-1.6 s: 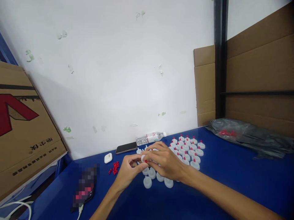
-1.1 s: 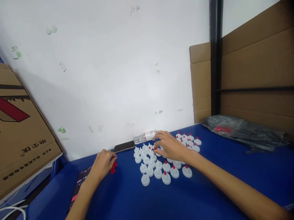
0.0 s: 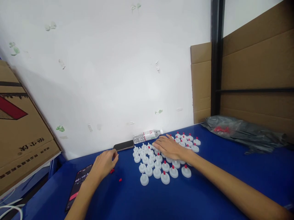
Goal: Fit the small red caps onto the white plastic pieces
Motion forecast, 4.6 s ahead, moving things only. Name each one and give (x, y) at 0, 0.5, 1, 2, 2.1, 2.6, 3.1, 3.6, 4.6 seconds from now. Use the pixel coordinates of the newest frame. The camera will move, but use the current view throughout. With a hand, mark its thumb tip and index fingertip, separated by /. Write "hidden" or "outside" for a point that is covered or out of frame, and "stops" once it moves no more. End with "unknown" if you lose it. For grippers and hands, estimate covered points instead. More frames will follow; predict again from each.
white plastic piece: hidden hidden hidden (146, 156) (145, 155) (146, 158) hidden hidden (157, 142)
small red cap: (120, 180) (121, 199) (131, 196) hidden hidden (140, 158) hidden hidden hidden
left hand: (117, 154)/(116, 159) (123, 159)/(116, 168) (131, 202)/(132, 190) (135, 153)/(138, 152) (138, 153)/(140, 153) (141, 158)/(142, 158) (137, 161)/(147, 161) (142, 168)/(142, 171) (114, 160)/(113, 159)
right hand: (155, 145)/(153, 148) (155, 148)/(152, 149) (154, 147)/(155, 153) (147, 161)/(143, 159) (148, 162)/(143, 163) (146, 162)/(143, 163) (142, 166)/(136, 168) (142, 168)/(133, 172) (159, 140)/(152, 138)

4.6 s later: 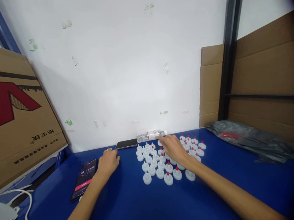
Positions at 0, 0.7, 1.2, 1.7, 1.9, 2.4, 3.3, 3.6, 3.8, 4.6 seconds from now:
left hand: (117, 156)/(116, 155) (119, 158)/(120, 158) (121, 158)/(122, 159) (121, 158)/(122, 159) (121, 158)/(122, 159) (123, 157)/(124, 159) (139, 152)/(141, 151) (142, 154)/(145, 153) (142, 155)/(149, 155) (145, 155)/(149, 149)
right hand: (163, 141)/(157, 138) (162, 139)/(158, 140) (161, 142)/(160, 144) (163, 145)/(159, 147) (161, 144)/(158, 146) (151, 144)/(153, 151) (150, 148)/(145, 150) (146, 150)/(145, 151) (146, 150)/(146, 153) (146, 153)/(147, 160)

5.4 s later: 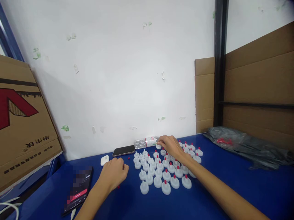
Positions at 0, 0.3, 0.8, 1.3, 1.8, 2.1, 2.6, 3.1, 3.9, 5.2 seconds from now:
white plastic piece: (157, 161) (157, 161) (157, 161) (155, 162) (151, 156) (147, 154) (143, 157) (143, 159) (140, 159) (154, 158)
small red cap: (119, 186) (119, 186) hidden hidden hidden hidden (138, 158) (140, 160) hidden (153, 154)
left hand: (124, 163)/(122, 172) (123, 181)/(113, 192) (125, 188)/(117, 193) (131, 173)/(124, 177) (133, 159)/(137, 164) (138, 161)/(140, 161) (141, 158)/(142, 157) (143, 159)/(144, 158) (141, 163)/(145, 154) (121, 158)/(122, 154)
right hand: (158, 142)/(159, 144) (158, 145)/(158, 148) (153, 149)/(154, 152) (152, 158)/(155, 158) (150, 152)/(150, 152) (149, 158)/(146, 158) (144, 158)/(142, 160) (144, 157)/(142, 159) (141, 162)/(138, 163) (152, 155)/(151, 156)

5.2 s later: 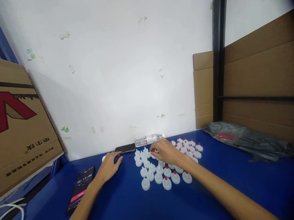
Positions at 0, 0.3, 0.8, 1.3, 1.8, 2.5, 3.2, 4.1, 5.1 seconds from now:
white plastic piece: hidden hidden (153, 160) (153, 152) (147, 156) (146, 157) (146, 158) (144, 156) (145, 155)
small red cap: (130, 156) (130, 156) hidden hidden hidden (141, 159) (142, 158) hidden (142, 154)
left hand: (121, 156)/(122, 153) (128, 159)/(130, 155) (130, 159)/(131, 161) (128, 159)/(129, 160) (139, 161)/(144, 157) (141, 161)/(142, 158) (140, 161)/(143, 159) (143, 160)/(146, 152) (124, 145)/(134, 153)
right hand: (152, 152)/(151, 154) (151, 157)/(151, 156) (152, 157)/(154, 158) (152, 150)/(152, 151) (149, 157)/(146, 156) (146, 157)/(146, 156) (146, 157)/(146, 155) (143, 159)/(141, 160) (142, 156)/(142, 154)

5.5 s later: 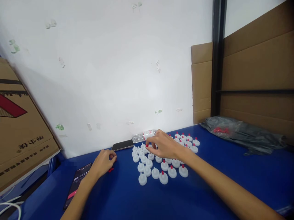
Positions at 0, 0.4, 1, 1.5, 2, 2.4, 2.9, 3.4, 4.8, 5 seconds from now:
white plastic piece: (149, 147) (156, 156) hidden hidden hidden hidden hidden hidden hidden hidden
small red cap: (147, 145) (154, 156) hidden hidden hidden hidden hidden hidden hidden hidden
white plastic piece: (155, 173) (155, 173) (155, 173) (152, 171) (141, 159) (144, 152) (145, 155) (141, 154) (141, 153) (145, 159)
small red cap: hidden hidden hidden hidden hidden (137, 154) (142, 157) (140, 158) (140, 155) (143, 152)
left hand: (116, 156)/(116, 159) (116, 159)/(116, 158) (117, 160)/(118, 161) (120, 151)/(122, 151) (131, 154)/(135, 151) (136, 157)/(140, 152) (141, 162)/(144, 159) (144, 159)/(138, 143) (135, 154)/(138, 147) (120, 153)/(124, 152)
right hand: (148, 147)/(148, 147) (157, 158)/(156, 161) (152, 162)/(153, 161) (151, 172)/(154, 170) (141, 158)/(145, 159) (143, 155)/(143, 151) (144, 156)/(143, 156) (141, 156)/(142, 158) (138, 158)/(140, 156) (140, 158)/(144, 156)

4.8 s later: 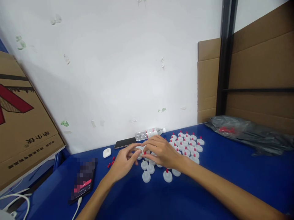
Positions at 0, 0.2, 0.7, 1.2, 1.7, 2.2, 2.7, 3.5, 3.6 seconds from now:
white plastic piece: (145, 151) (149, 157) (159, 176) stops
small red cap: (145, 153) (148, 150) (158, 171) stops
white plastic piece: (153, 161) (153, 161) (153, 161) (153, 161) (147, 156) (147, 153) (147, 156) (148, 149) (146, 151)
left hand: (140, 151)/(142, 145) (124, 150)/(128, 149) (125, 153)/(126, 153) (121, 156)/(124, 157) (116, 159)/(119, 160) (117, 158)/(122, 155) (114, 161)/(120, 158) (137, 151)/(140, 150) (141, 153)/(143, 150)
right hand: (142, 156)/(144, 153) (145, 155)/(149, 153) (152, 161)/(151, 161) (152, 159)/(152, 158) (146, 152)/(147, 153) (146, 149)/(148, 149) (146, 153)/(146, 153) (149, 150)/(146, 150) (149, 151)/(146, 151)

